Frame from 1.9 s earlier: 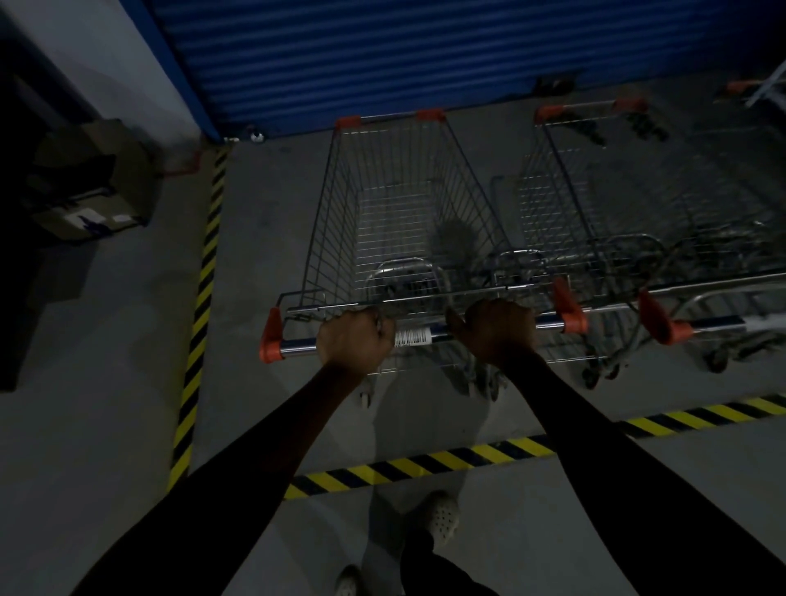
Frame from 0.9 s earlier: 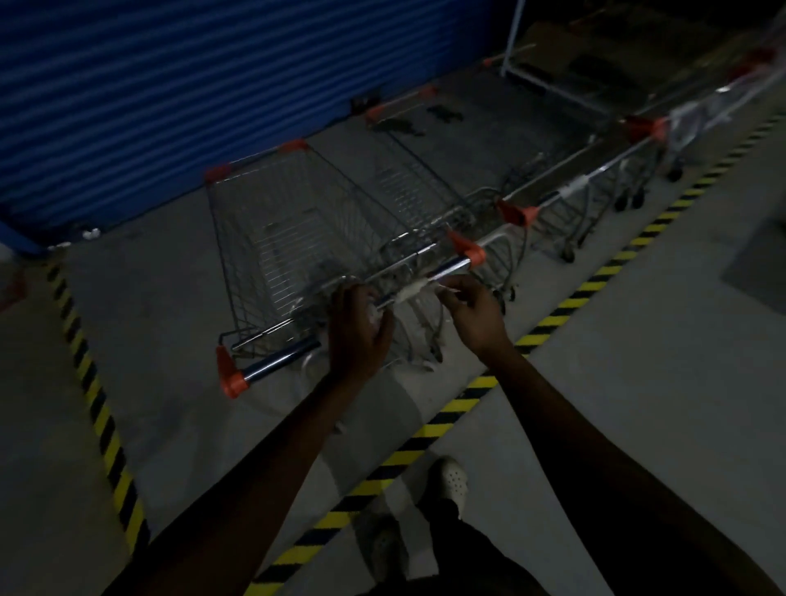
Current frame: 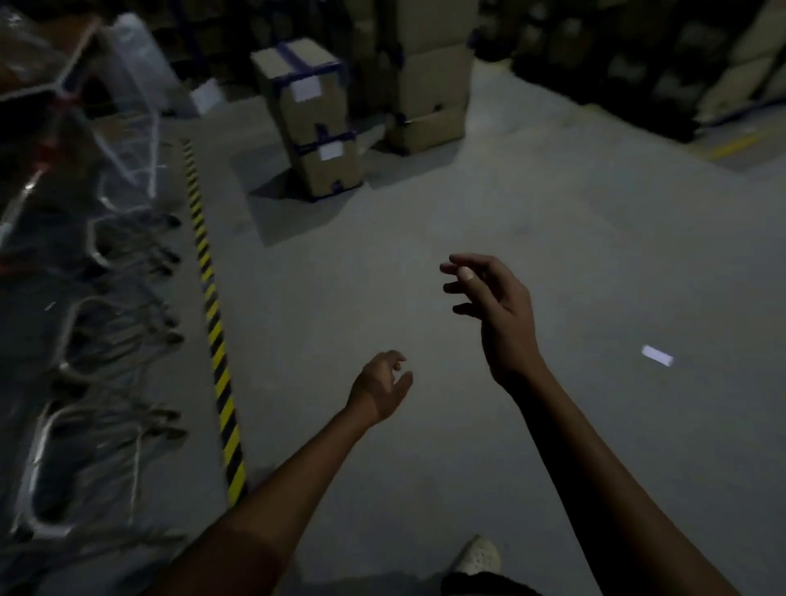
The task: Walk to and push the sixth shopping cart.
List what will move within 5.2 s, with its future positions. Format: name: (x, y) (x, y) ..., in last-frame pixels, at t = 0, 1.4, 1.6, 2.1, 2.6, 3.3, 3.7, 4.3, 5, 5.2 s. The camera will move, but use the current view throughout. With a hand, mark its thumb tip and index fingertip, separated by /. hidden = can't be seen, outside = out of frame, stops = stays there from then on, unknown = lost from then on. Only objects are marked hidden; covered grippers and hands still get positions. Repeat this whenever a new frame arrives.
left hand: (409, 372)/(403, 361) outside outside outside outside outside outside outside unknown
right hand: (461, 268)/(449, 260) outside outside outside outside outside outside unknown

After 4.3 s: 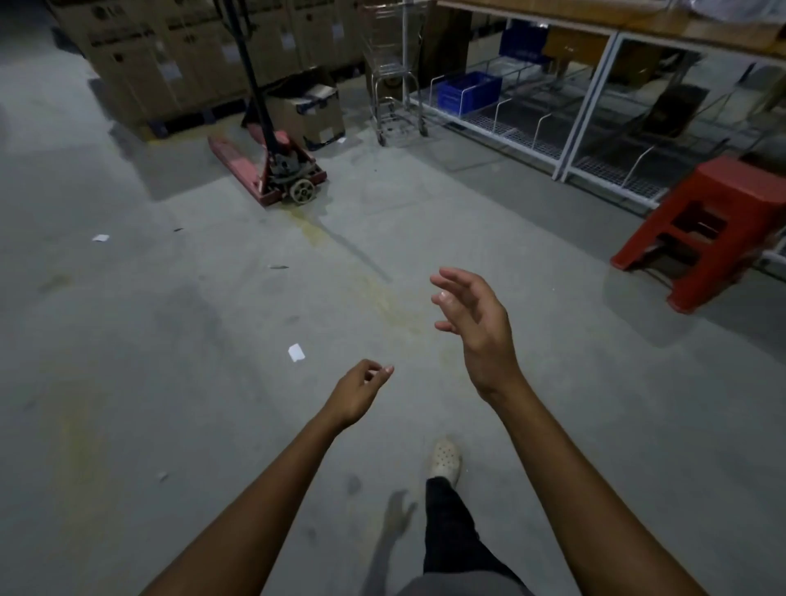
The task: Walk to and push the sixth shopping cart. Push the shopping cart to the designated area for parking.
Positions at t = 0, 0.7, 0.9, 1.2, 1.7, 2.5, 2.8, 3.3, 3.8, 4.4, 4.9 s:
wire shopping cart with orange corners: (395, 64) (395, 64) (395, 64) (395, 64) (395, 64) (395, 64) (395, 64) outside outside stops
left hand: (391, 365)/(385, 373) (386, 87)/(376, 84) (378, 91)/(371, 93) (377, 110)/(370, 118) (391, 39)/(387, 42) (403, 8)/(400, 12) (401, 19)/(397, 24) outside (400, 6)/(388, 9) stops
right hand: (444, 293)/(442, 271) (417, 159)/(420, 162) (398, 109)/(402, 115) (386, 16)/(388, 18) (403, 15)/(405, 22) outside outside outside (405, 4)/(408, 9) stops

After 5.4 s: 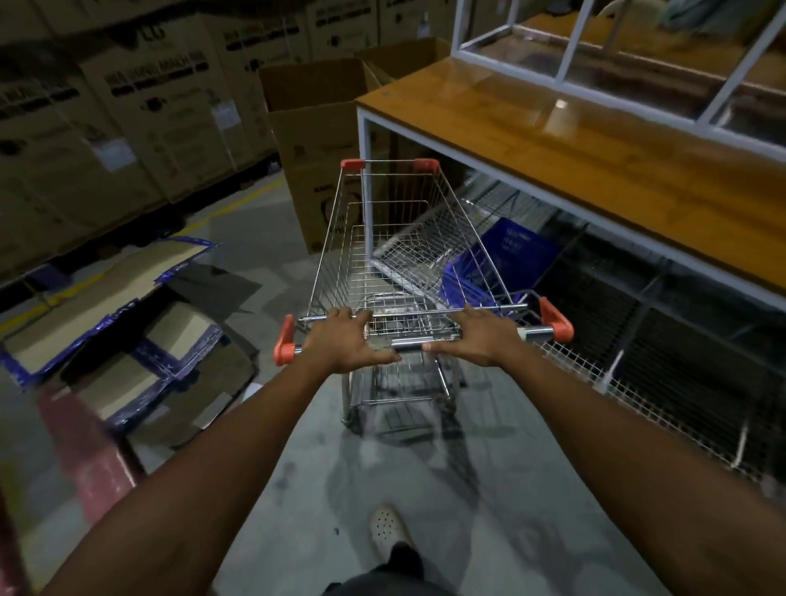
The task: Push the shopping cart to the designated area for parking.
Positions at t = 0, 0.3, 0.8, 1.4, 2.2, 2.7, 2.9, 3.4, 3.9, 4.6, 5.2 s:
wire shopping cart with orange corners: (399, 270) (426, 295) (492, 333) (604, 437) outside outside outside hidden hidden hidden hidden
left hand: (399, 356)/(371, 311) (433, 427)/(402, 363) (475, 520)/(454, 430) outside/(541, 563) outside outside unknown
right hand: (422, 346)/(447, 310) (463, 421)/(488, 375) (516, 535)/(550, 481) outside outside unknown

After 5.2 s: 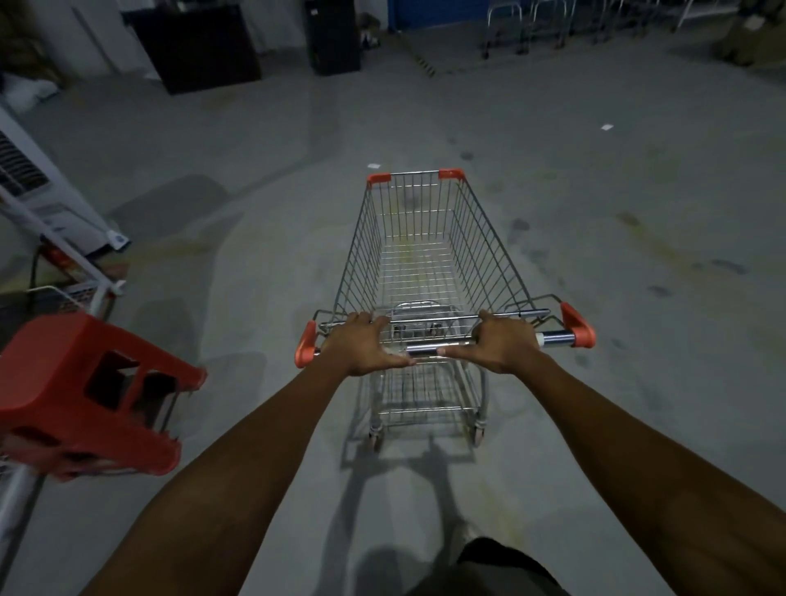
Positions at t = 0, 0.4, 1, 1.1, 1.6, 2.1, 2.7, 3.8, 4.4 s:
wire shopping cart with orange corners: (422, 275) (447, 196) (450, 118) (451, 110) (469, 70) (483, 43) (492, 13) outside outside
left hand: (413, 361)/(388, 316) (441, 263)/(415, 243) (442, 165)/(413, 173) (441, 154)/(413, 163) (461, 107)/(438, 113) (476, 70)/(454, 86) (486, 33)/(468, 49) (496, 5)/(485, 12) outside
right hand: (437, 355)/(475, 345) (460, 253)/(485, 256) (457, 159)/(487, 176) (456, 150)/(485, 167) (472, 99)/(494, 120) (485, 68)/(504, 85) (494, 32)/(510, 49) outside/(517, 11) outside

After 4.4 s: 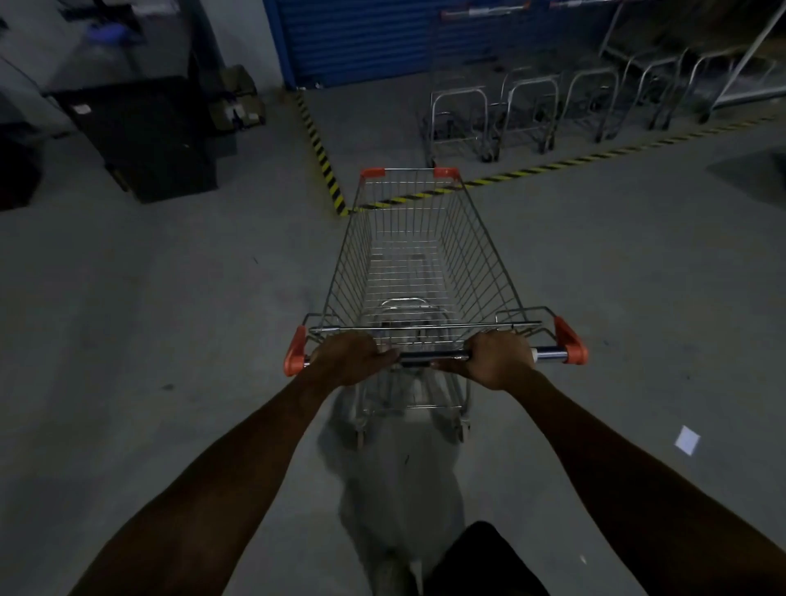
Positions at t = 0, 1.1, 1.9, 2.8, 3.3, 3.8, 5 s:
wire shopping cart with orange corners: (413, 273) (422, 93) (411, 37) (387, 8) (375, 2) outside (364, 100)
left hand: (396, 348)/(370, 367) (413, 135)/(394, 148) (404, 71)/(395, 80) (384, 31)/(372, 46) (370, 29)/(363, 32) (364, 27)/(363, 29) outside
right hand: (434, 365)/(478, 366) (435, 136)/(459, 146) (423, 67)/(441, 70) (398, 32)/(413, 35) (387, 26)/(403, 29) (387, 20)/(401, 22) (404, 9)/(408, 6)

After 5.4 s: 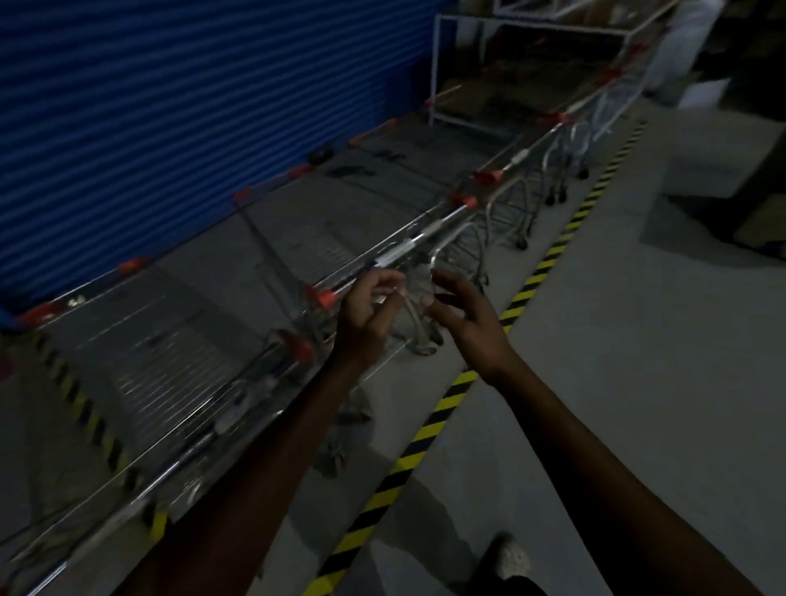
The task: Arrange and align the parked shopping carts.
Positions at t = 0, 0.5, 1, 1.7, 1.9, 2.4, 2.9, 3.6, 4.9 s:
left hand: (401, 290)/(405, 279) (648, 163)/(644, 159) (650, 93)/(650, 95) (685, 48)/(687, 50) (706, 40)/(707, 42) (710, 57)/(712, 56) (727, 13)/(727, 14) outside (645, 35)/(637, 47)
right hand: (421, 294)/(428, 268) (697, 157)/(685, 144) (676, 102)/(673, 99) (695, 65)/(700, 65) (726, 49)/(727, 52) (765, 13)/(765, 14) (753, 7)/(751, 11) (731, 11)/(727, 13) (658, 27)/(656, 39)

